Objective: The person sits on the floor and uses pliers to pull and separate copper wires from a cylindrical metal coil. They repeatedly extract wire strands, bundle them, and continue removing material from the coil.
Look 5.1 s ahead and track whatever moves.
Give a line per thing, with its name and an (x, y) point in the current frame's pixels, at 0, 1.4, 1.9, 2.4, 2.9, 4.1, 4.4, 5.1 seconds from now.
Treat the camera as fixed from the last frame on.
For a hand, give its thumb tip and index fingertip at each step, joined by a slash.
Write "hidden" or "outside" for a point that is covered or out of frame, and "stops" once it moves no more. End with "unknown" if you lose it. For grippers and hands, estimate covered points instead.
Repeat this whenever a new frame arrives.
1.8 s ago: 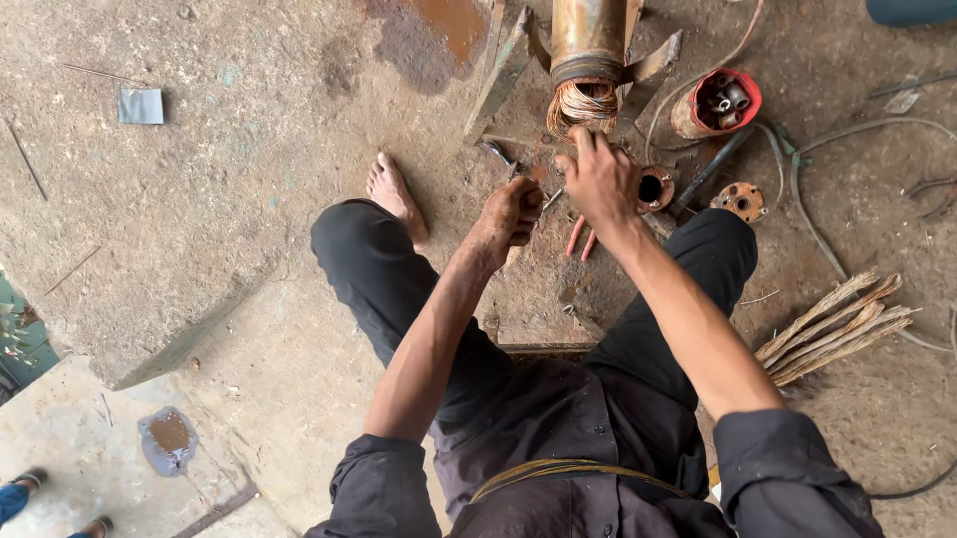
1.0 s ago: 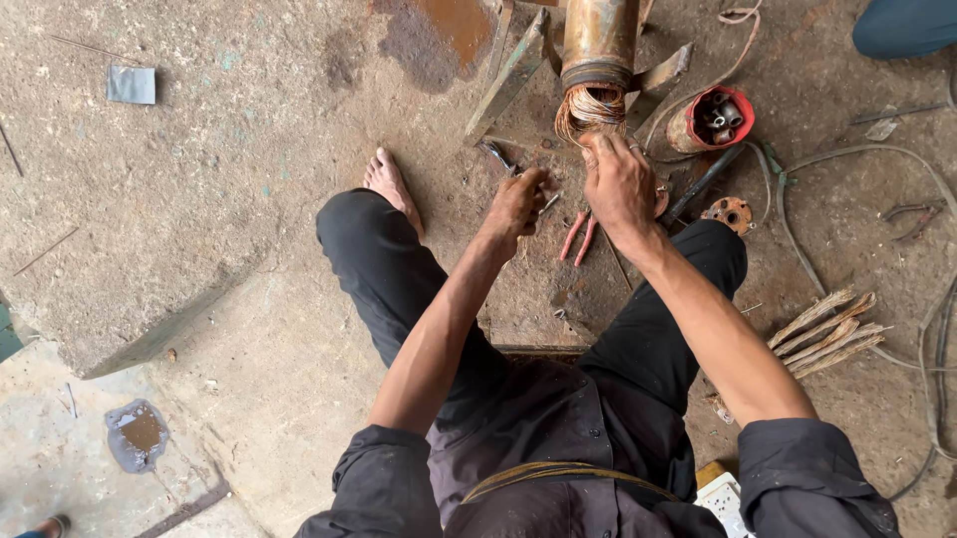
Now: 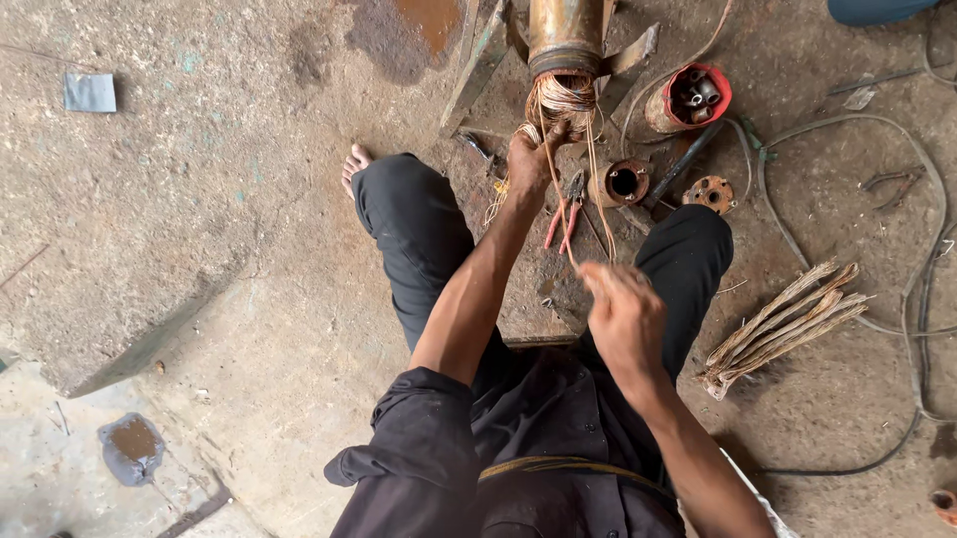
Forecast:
bundle of copper wire: (508, 164) (518, 203) (524, 217) (517, 205) (513, 212) (506, 234) (510, 239) (502, 235)
left hand: (564, 125)/(555, 151) (536, 166)/(550, 236) (544, 184)/(522, 220) (525, 182)/(526, 213) (524, 192)/(501, 214) (510, 214)/(495, 239) (510, 225)/(492, 250) (517, 221)/(500, 254)
right hand: (596, 279)/(585, 265) (581, 227)/(573, 226) (561, 187)/(560, 172) (477, 239)/(543, 168) (492, 210)/(502, 196) (516, 214)/(512, 220) (521, 217)/(520, 215) (526, 215)/(532, 226)

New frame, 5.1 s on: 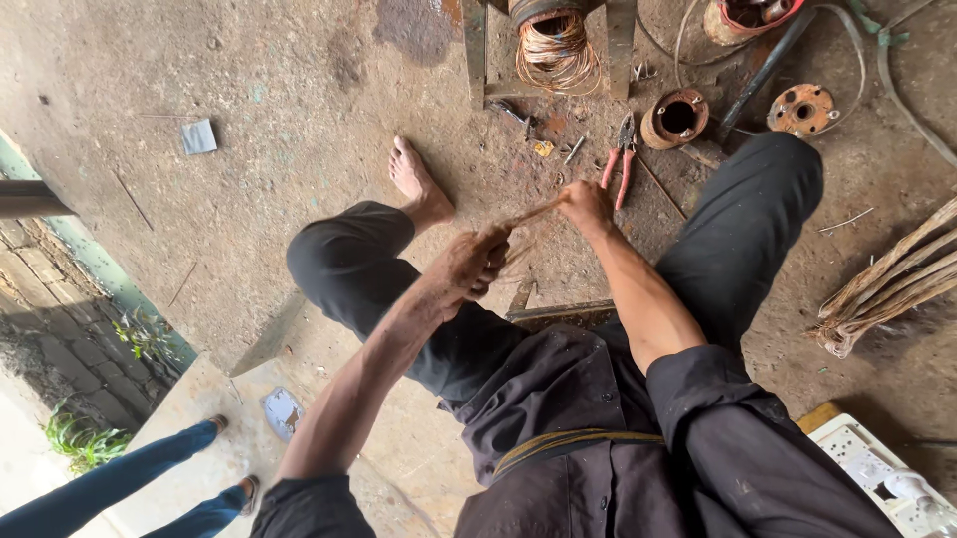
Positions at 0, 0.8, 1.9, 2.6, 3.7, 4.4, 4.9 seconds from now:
bundle of copper wire: (519, 227) (503, 197) (485, 181) (490, 169) (508, 123) (503, 176) (494, 226)
loop of copper wire strands: hidden hidden hidden (538, 109) (561, 235) (660, 364) hidden
left hand: (504, 224)/(487, 264) (499, 169)/(477, 210) (511, 162)/(516, 191) (536, 125)/(538, 114) (545, 111)/(539, 110) (523, 117)/(527, 126) (479, 181)/(528, 209)
right hand: (560, 193)/(569, 204) (488, 256)/(498, 221) (537, 106)/(547, 99) (541, 128)/(545, 121) (589, 316)/(578, 303) (796, 519)/(773, 495) (511, 268)/(515, 258)

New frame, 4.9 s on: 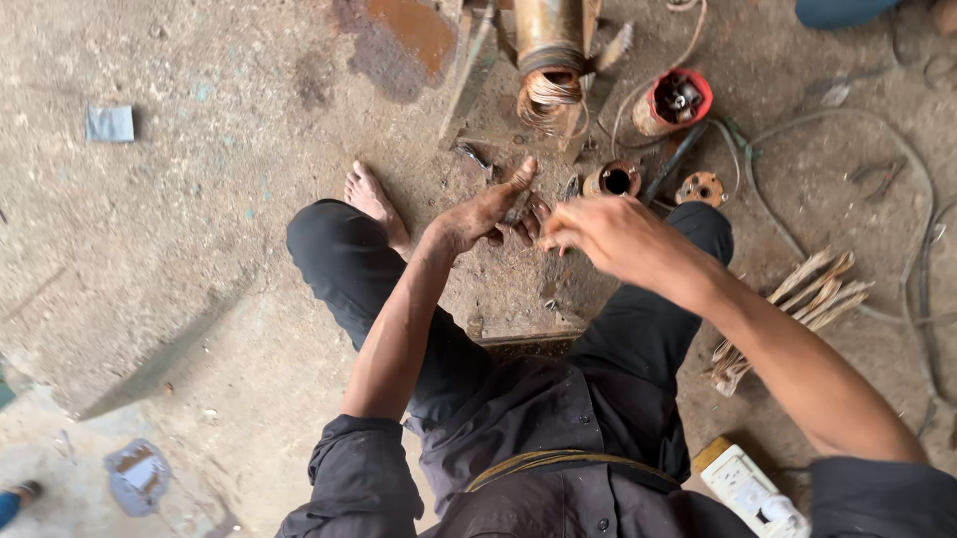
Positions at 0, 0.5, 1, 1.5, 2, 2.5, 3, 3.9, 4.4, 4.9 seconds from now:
bundle of copper wire: (519, 214) (530, 204) (498, 177) (488, 176) (491, 166) (492, 162) (482, 167) (483, 167) (484, 177) (493, 162)
loop of copper wire strands: hidden hidden hidden hidden hidden hidden hidden (548, 147) (541, 154) (551, 186)
left hand: (523, 165)/(544, 206) (525, 154)/(551, 213) (510, 170)/(520, 190) (494, 162)/(511, 178) (501, 154)/(516, 173) (505, 150)/(513, 171) (512, 147)/(513, 167) (521, 146)/(527, 143) (542, 142)/(530, 168) (545, 140)/(533, 160)
right hand: (555, 238)/(556, 232) (538, 194)/(534, 191) (574, 184)/(578, 171) (562, 145)/(558, 133) (550, 138)/(549, 128) (558, 149)/(548, 144) (558, 154)/(551, 144) (562, 155)/(552, 145) (564, 169)/(554, 161) (581, 231)/(561, 219)

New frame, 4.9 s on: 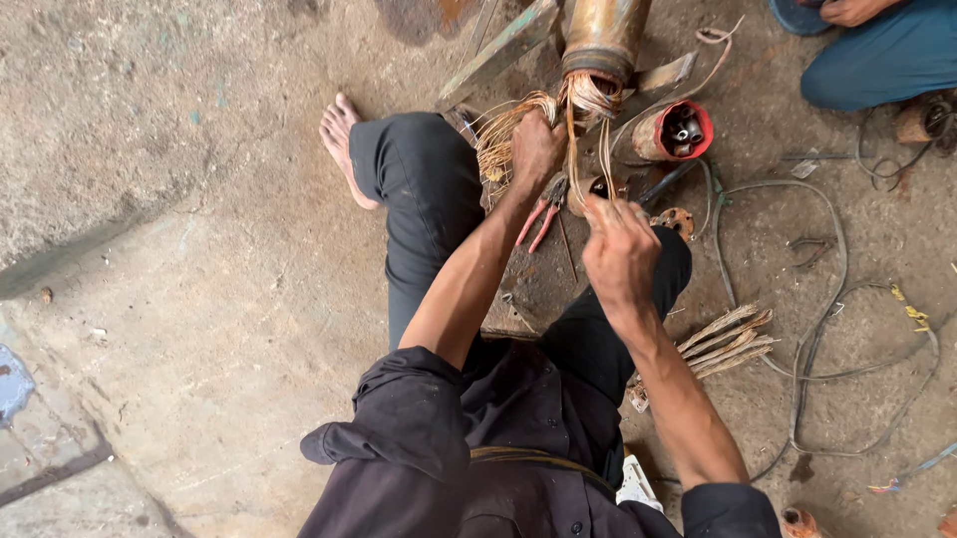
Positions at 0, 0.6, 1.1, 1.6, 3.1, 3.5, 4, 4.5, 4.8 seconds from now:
bundle of copper wire: (505, 129) (502, 130) (496, 129) (522, 127) (549, 182) (524, 185) (509, 192) (517, 180) (513, 176)
loop of copper wire strands: (589, 167) (620, 240) (675, 289) (667, 360) hidden hidden hidden hidden hidden
left hand: (564, 120)/(546, 138) (562, 116)/(551, 134) (564, 99)/(550, 113) (560, 107)/(551, 139) (548, 212)/(574, 191) (544, 169)/(527, 187) (515, 164)/(492, 176) (530, 156)/(515, 181) (533, 150)/(522, 180)
right hand: (606, 220)/(590, 204) (649, 338)/(644, 321) (793, 456)/(775, 422) (832, 394)/(814, 368) (519, 219)/(599, 124) (490, 179)/(517, 154) (512, 224)/(522, 164) (556, 102)/(576, 79) (573, 106)/(574, 97)

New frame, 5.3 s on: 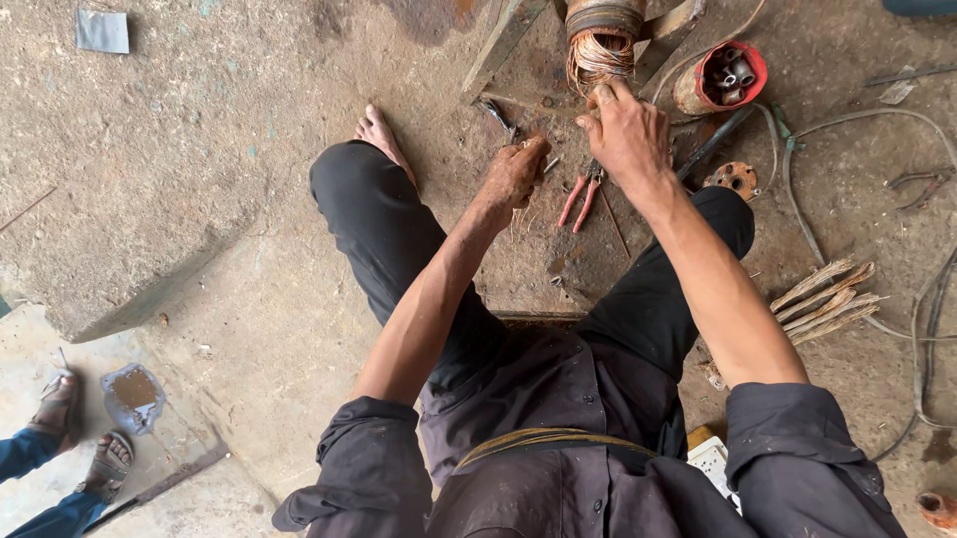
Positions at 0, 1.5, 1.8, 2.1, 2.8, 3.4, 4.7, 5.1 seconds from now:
bundle of copper wire: (526, 176) (528, 179) (525, 178) (524, 176) (528, 172) (539, 183) (563, 169) (571, 158)
loop of copper wire strands: (595, 87) (592, 107) (593, 133) (605, 197) hidden hidden hidden hidden
left hand: (544, 142)/(535, 170) (540, 136)/(535, 163) (532, 133)/(527, 161) (525, 126)/(522, 156) (537, 132)/(549, 177) (545, 123)/(547, 163) (563, 144)/(547, 180) (585, 135)/(572, 161)
right hand: (585, 116)/(597, 108) (594, 158)/(581, 149) (587, 217)/(579, 213) (606, 303)/(594, 297) (588, 264)/(592, 267) (554, 167)/(550, 160) (610, 154)/(633, 98) (617, 163)/(632, 135)

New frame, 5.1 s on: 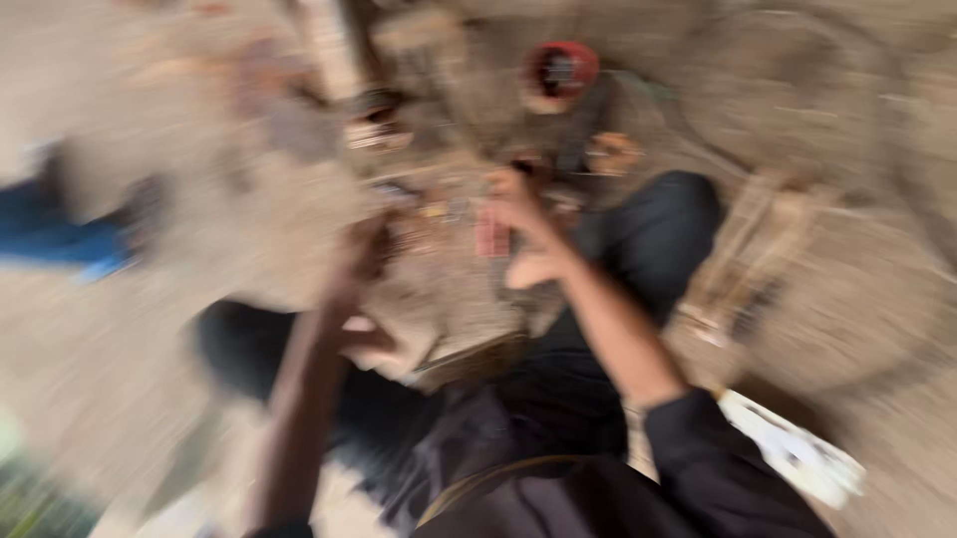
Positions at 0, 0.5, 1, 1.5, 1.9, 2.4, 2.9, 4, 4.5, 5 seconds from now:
bundle of copper wire: (389, 236) (383, 242) (365, 219) (343, 197) (357, 207) (373, 203) (367, 207) (415, 238) (415, 229) (442, 225)
left hand: (388, 215)/(394, 237) (388, 218)/(386, 243) (381, 220)/(391, 251) (365, 203)/(383, 232) (367, 204)/(386, 227) (369, 177)/(368, 202) (354, 201)/(378, 212) (389, 214)/(393, 237) (417, 211)/(431, 201) (420, 226)/(420, 266)
right hand: (478, 202)/(484, 171) (511, 245)/(528, 230) (513, 258)/(530, 235) (351, 275)/(350, 275) (484, 280)/(489, 276) (491, 254)/(500, 251) (442, 251)/(441, 186) (429, 240)/(430, 224) (404, 214)/(395, 175) (445, 213)/(449, 225)

